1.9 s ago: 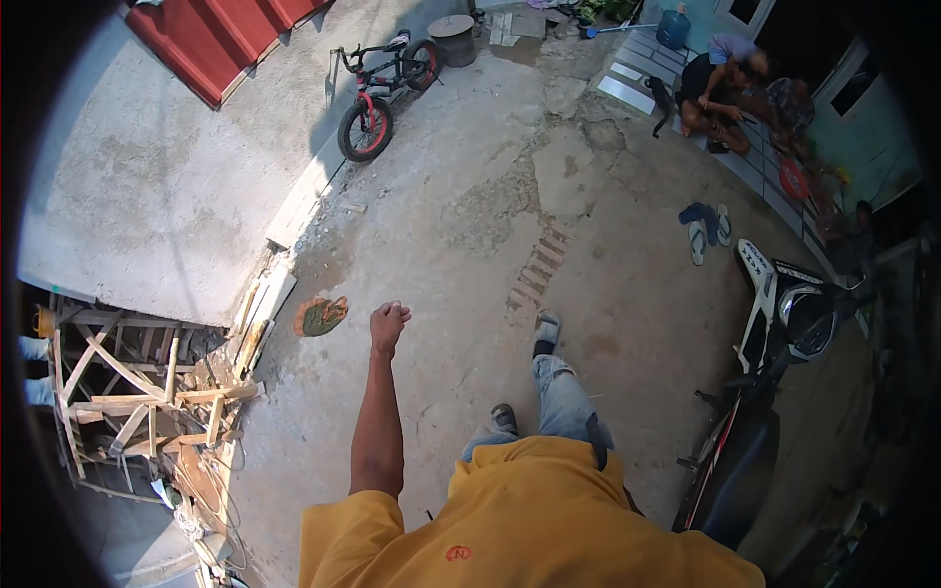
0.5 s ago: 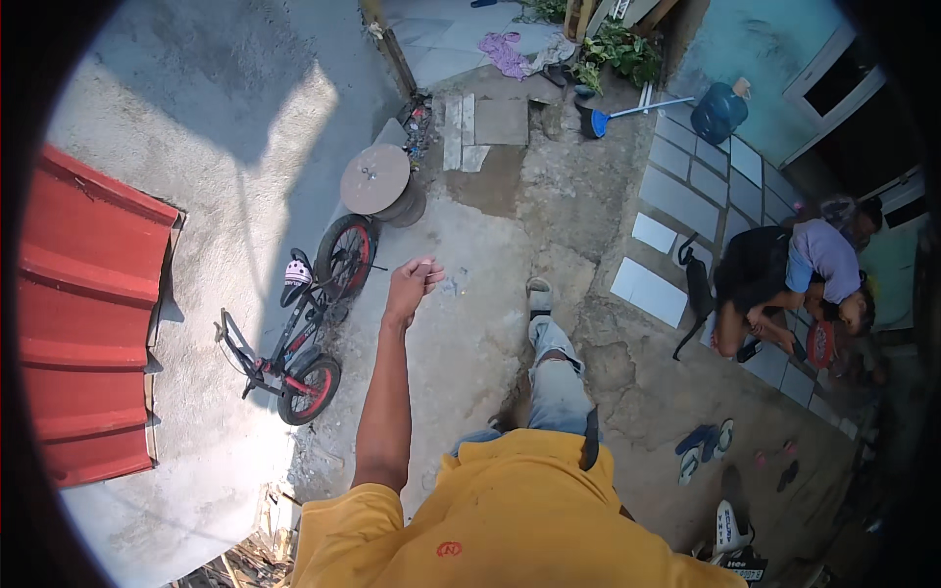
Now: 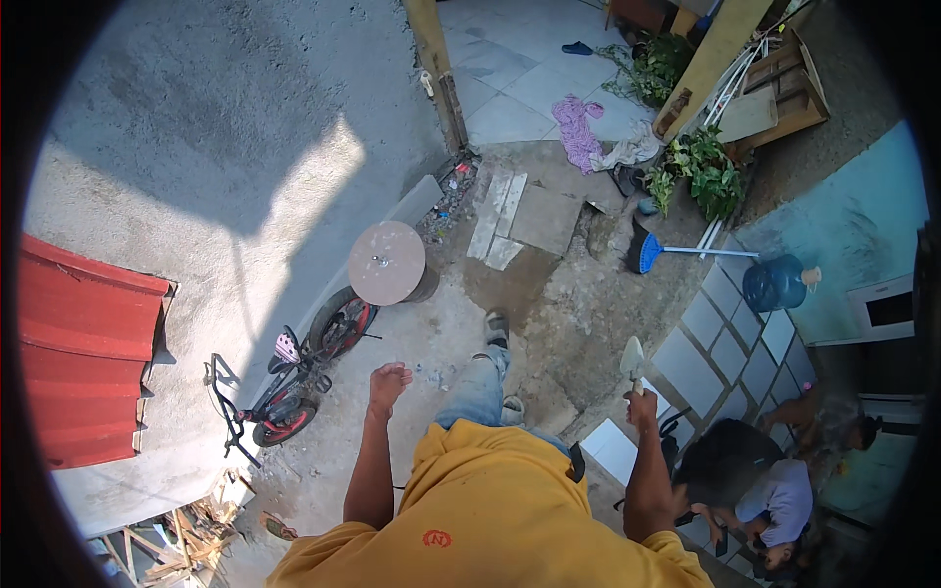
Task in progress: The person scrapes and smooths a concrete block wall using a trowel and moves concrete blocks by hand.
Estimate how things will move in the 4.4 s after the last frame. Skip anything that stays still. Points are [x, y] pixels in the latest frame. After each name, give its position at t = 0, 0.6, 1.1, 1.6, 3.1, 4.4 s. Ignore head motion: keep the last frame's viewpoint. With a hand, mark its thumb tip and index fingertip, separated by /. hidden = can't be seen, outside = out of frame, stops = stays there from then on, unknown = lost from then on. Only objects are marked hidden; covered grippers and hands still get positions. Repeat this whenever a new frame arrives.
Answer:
metal trowel with wooden handle: [632, 362] [633, 199] [620, 110] outside outside outside
left hand: [400, 364]/[405, 361] [421, 2]/[423, 6] outside outside outside outside
right hand: [625, 394]/[629, 396] [611, 258]/[616, 268] [630, 112]/[636, 115] outside outside outside

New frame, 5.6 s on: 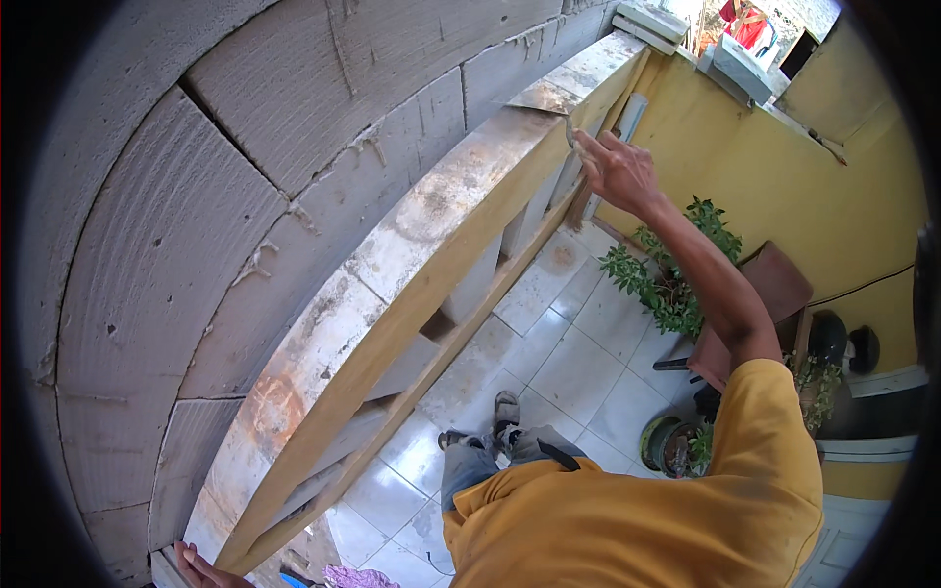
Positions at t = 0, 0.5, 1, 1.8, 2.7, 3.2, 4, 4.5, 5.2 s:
metal trowel with wooden handle: [553, 103] [588, 81] [605, 66] [547, 27] [547, 45] [564, 26] outside outside outside
left hand: [188, 551]/[179, 546] [207, 416]/[199, 403] [209, 413]/[212, 417] [268, 464]/[264, 457] [532, 408]/[532, 409] [528, 416]/[527, 416] [474, 309]/[454, 317] [498, 255]/[477, 262] [490, 322]/[470, 326]
right hand: [588, 171]/[572, 137] [628, 113]/[616, 94] [638, 86]/[628, 68] [593, 30]/[571, 19] [586, 45]/[569, 34] [607, 34]/[592, 25] [612, 9]/outside [611, 14]/[600, 2] [621, 1]/outside

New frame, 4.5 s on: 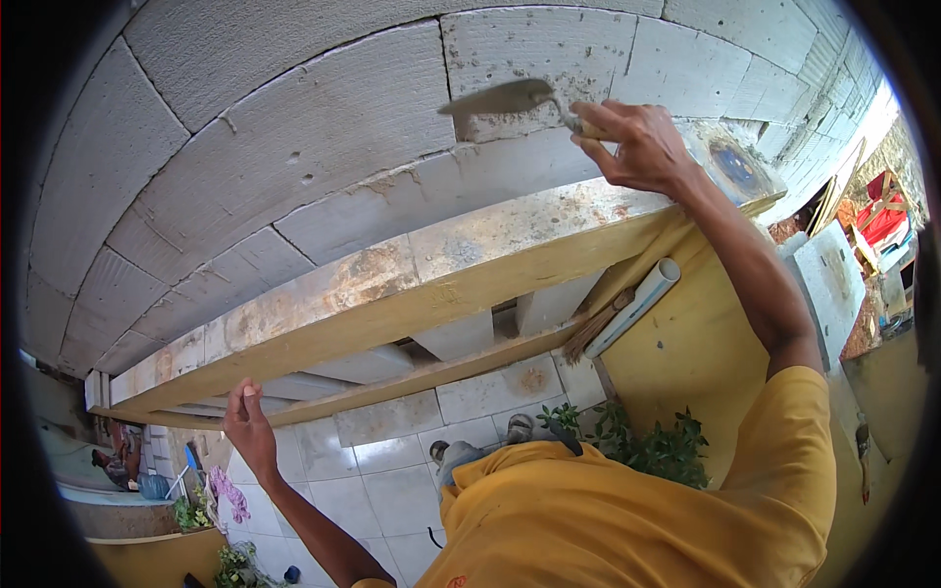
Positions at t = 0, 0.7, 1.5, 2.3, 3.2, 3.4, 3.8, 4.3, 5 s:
metal trowel with wooden handle: [522, 96] [572, 85] [569, 223] [639, 32] outside outside outside [600, 49] [653, 107]
left hand: [248, 384]/[251, 377] [251, 413]/[252, 405] [256, 341]/[258, 330] [306, 260]/[306, 255] [310, 258]/[310, 256] [302, 262]/[304, 261] [226, 368]/[237, 361] [231, 397]/[242, 392] [240, 397]/[247, 392]
right hand: [590, 146]/[583, 121] [635, 122]/[629, 98] [624, 240]/[619, 211] [641, 109]/[663, 103] outside outside outside [592, 83]/[588, 94] [638, 131]/[620, 139]

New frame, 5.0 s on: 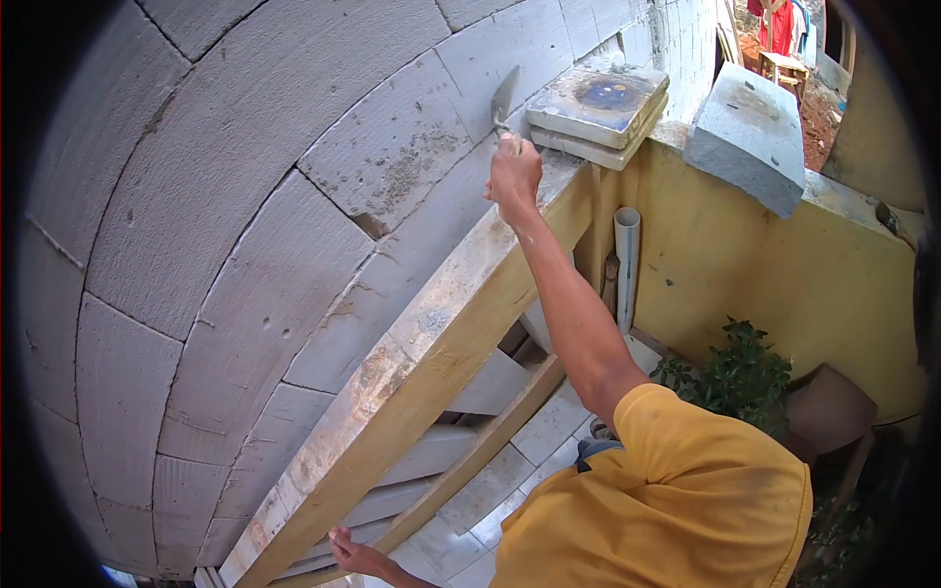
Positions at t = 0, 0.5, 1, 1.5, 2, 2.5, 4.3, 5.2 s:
metal trowel with wooden handle: [503, 106] [545, 58] [581, 62] [583, 102] [627, 78] [576, 12] [507, 18] hidden
left hand: [333, 529]/[338, 523] [343, 536]/[348, 535] [349, 525]/[358, 523] [440, 524]/[451, 525] [514, 511]/[519, 513] [484, 485]/[485, 483] [530, 532]/[534, 531] outside
right hand: [505, 133]/[498, 150] [540, 70]/[531, 84] [607, 48]/[611, 48] [618, 62]/[628, 68] [660, 50]/[679, 61] [615, 10]/[629, 18] [522, 33]/[529, 46] unknown

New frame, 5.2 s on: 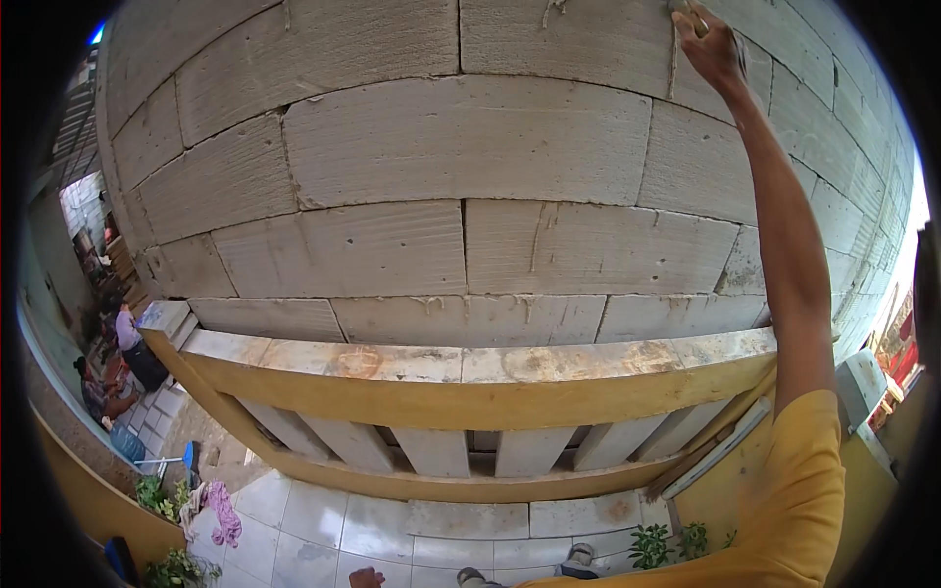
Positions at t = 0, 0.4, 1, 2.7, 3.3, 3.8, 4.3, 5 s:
metal trowel with wooden handle: [682, 7] [627, 15] [682, 40] [580, 229] [306, 136] [279, 271] [282, 310] [158, 244]
left hand: [380, 565]/[379, 572] [386, 570]/[388, 574] outside/[406, 586] outside outside outside [295, 580]/[301, 582] [239, 522]/[246, 522]
right hand: [675, 23]/[682, 9] [647, 54]/[641, 23] [722, 78]/[720, 53] [624, 275]/[626, 251] [333, 185]/[343, 164] [306, 308]/[309, 293] [309, 338]/[311, 325] [178, 271]/[182, 262]

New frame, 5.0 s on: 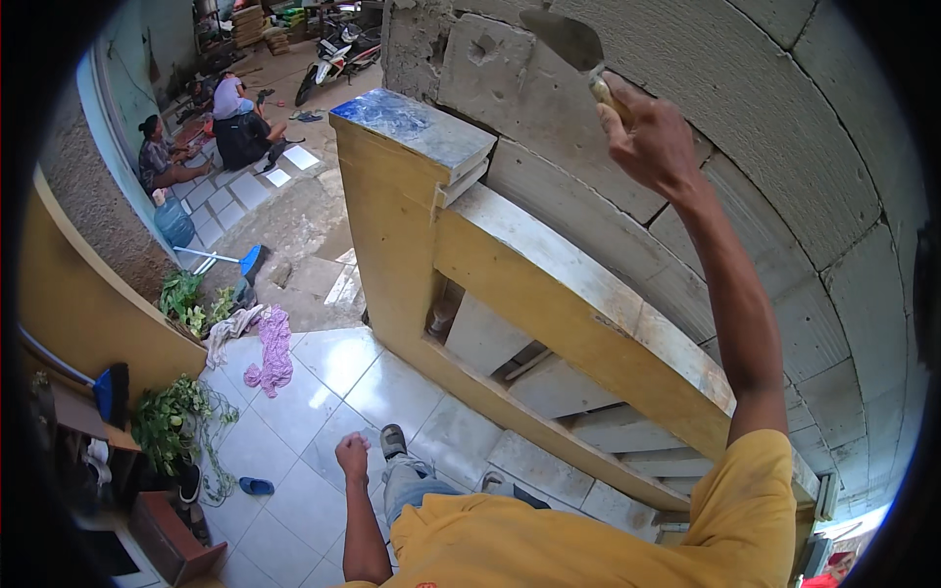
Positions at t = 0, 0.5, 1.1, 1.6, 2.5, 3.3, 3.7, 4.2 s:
metal trowel with wooden handle: [575, 46] [546, 73] [560, 39] [464, 10] outside outside outside outside
left hand: [357, 432]/[363, 431] [390, 146]/[396, 138] [503, 18]/[470, 14] [425, 27]/[405, 33] [427, 58]/[406, 55] stops
right hand: [608, 128]/[609, 115] [587, 123]/[587, 101] [601, 89]/[602, 69] [506, 43]/[511, 40] outside outside outside outside

